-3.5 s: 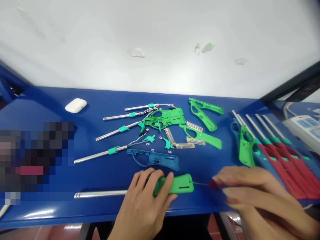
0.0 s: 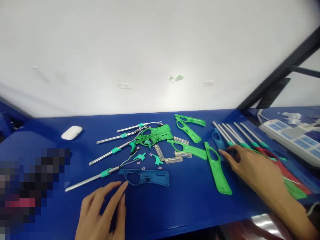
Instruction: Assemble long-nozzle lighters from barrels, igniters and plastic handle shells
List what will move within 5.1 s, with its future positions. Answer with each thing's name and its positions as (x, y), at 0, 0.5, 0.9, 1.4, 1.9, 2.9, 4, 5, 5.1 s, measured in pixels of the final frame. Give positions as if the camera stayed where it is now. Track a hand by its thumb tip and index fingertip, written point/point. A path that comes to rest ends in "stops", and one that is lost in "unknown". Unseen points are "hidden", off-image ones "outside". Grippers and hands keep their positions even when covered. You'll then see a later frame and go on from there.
blue handle shell half: (145, 177) (145, 177) (145, 177) (145, 177) (147, 187) (154, 199) stops
metal barrel with teal collar and wires: (100, 175) (100, 175) (98, 177) (90, 194) (88, 201) (99, 218) (108, 208) stops
left hand: (121, 197)/(128, 182) (123, 184)/(129, 171) (114, 173)/(116, 166) (107, 187)/(113, 175) (111, 188)/(115, 184) (120, 215)/(126, 203) (118, 210)/(129, 202) (129, 201)/(132, 207) (131, 200)/(134, 201)
right hand: (223, 153)/(231, 152) (218, 152)/(223, 151) unknown

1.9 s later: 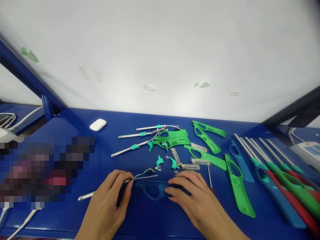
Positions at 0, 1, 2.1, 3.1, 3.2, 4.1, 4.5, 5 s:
blue handle shell half: (164, 188) (170, 201) (171, 200) (171, 201) (170, 202) (172, 199) stops
metal barrel with teal collar and wires: (110, 189) (117, 207) (126, 199) (127, 199) (127, 199) (127, 202) stops
left hand: (132, 181)/(134, 178) (137, 209)/(142, 198) (135, 204)/(145, 198) (146, 198)/(148, 203) (147, 197)/(151, 198) (144, 198)/(160, 193) (144, 199)/(160, 194) (161, 166)/(159, 155)
right hand: (172, 194)/(164, 190) (184, 204)/(174, 204) (183, 204)/(174, 202) (176, 194)/(168, 180) (176, 189)/(169, 183) (179, 203)/(170, 195) (179, 203)/(173, 198) (178, 203)/(174, 201)

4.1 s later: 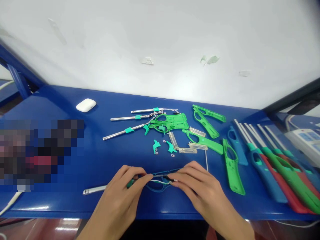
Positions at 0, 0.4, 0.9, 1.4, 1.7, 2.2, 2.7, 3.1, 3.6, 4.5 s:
metal barrel with teal collar and wires: (120, 185) (120, 185) (118, 185) (118, 185) (121, 184) (124, 180) (125, 178) (127, 174) stops
teal plastic trigger: (156, 145) (156, 145) (156, 145) (157, 175) (159, 182) (163, 181) stops
left hand: (139, 181)/(154, 176) (139, 181)/(154, 176) (156, 150)/(155, 139) (143, 172)/(154, 167) (137, 189)/(154, 177) (140, 182)/(157, 178) (140, 181)/(158, 176) (143, 176)/(160, 173) (144, 176)/(160, 173) (155, 183)/(161, 177)
right hand: (174, 185)/(166, 178) (174, 184)/(168, 181) (174, 185)/(169, 183) (174, 181)/(168, 179) (174, 181)/(170, 180) (173, 184)/(171, 184) (174, 183)/(172, 184) (175, 182)/(173, 182) (176, 182)/(173, 182) (178, 187)/(171, 182)

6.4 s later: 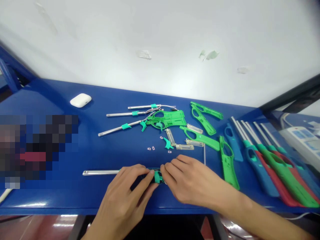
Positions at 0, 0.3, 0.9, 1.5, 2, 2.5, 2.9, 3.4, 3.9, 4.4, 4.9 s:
left hand: (149, 181)/(155, 175) (149, 181)/(154, 175) (151, 178)/(155, 173) (149, 180)/(156, 173) (138, 168)/(145, 160) (133, 158)/(141, 154) (129, 170)/(137, 165) (136, 154)/(144, 148) (129, 161)/(136, 155) stops
right hand: (169, 173)/(167, 176) (169, 170)/(166, 172) (181, 179)/(169, 178) (174, 185)/(169, 176) (186, 149)/(180, 142) (175, 149)/(174, 150) (176, 151)/(172, 153) (213, 144)/(206, 136) (218, 144)/(216, 141) (243, 147)/(239, 146) (257, 150)/(253, 151)

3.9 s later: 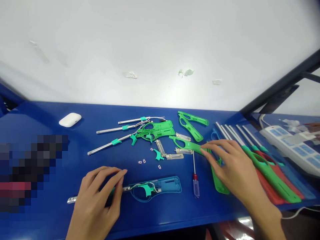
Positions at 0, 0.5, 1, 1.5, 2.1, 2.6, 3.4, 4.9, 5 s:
tiny white clip: (140, 162) (140, 162) (140, 162) (140, 162) (139, 161) (117, 159) (107, 162) (111, 163) (112, 163)
small black igniter: (162, 119) (162, 119) (162, 119) (162, 119) (162, 119) (162, 119) (161, 117) (156, 141) (157, 145)
left hand: (119, 178)/(127, 171) (120, 179)/(126, 171) (119, 181)/(124, 172) (128, 164)/(133, 159) (136, 157)/(138, 162) (115, 162)/(118, 156) (102, 165)/(106, 161) (109, 168)/(113, 160) (109, 167)/(113, 160)
right hand: (204, 151)/(202, 148) (226, 152)/(224, 151) (238, 153)/(237, 154) (209, 151)/(207, 150) (189, 149)/(186, 149) (179, 135)/(176, 136) (160, 121)/(161, 117) (155, 143)/(156, 145) (153, 149)/(156, 149)

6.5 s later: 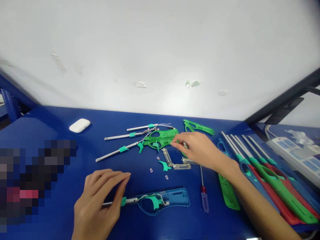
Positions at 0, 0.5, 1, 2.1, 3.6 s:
right hand: (173, 143)/(172, 147) (176, 141)/(176, 146) (175, 142)/(174, 146) (174, 145)/(173, 150) (170, 168)/(167, 168)

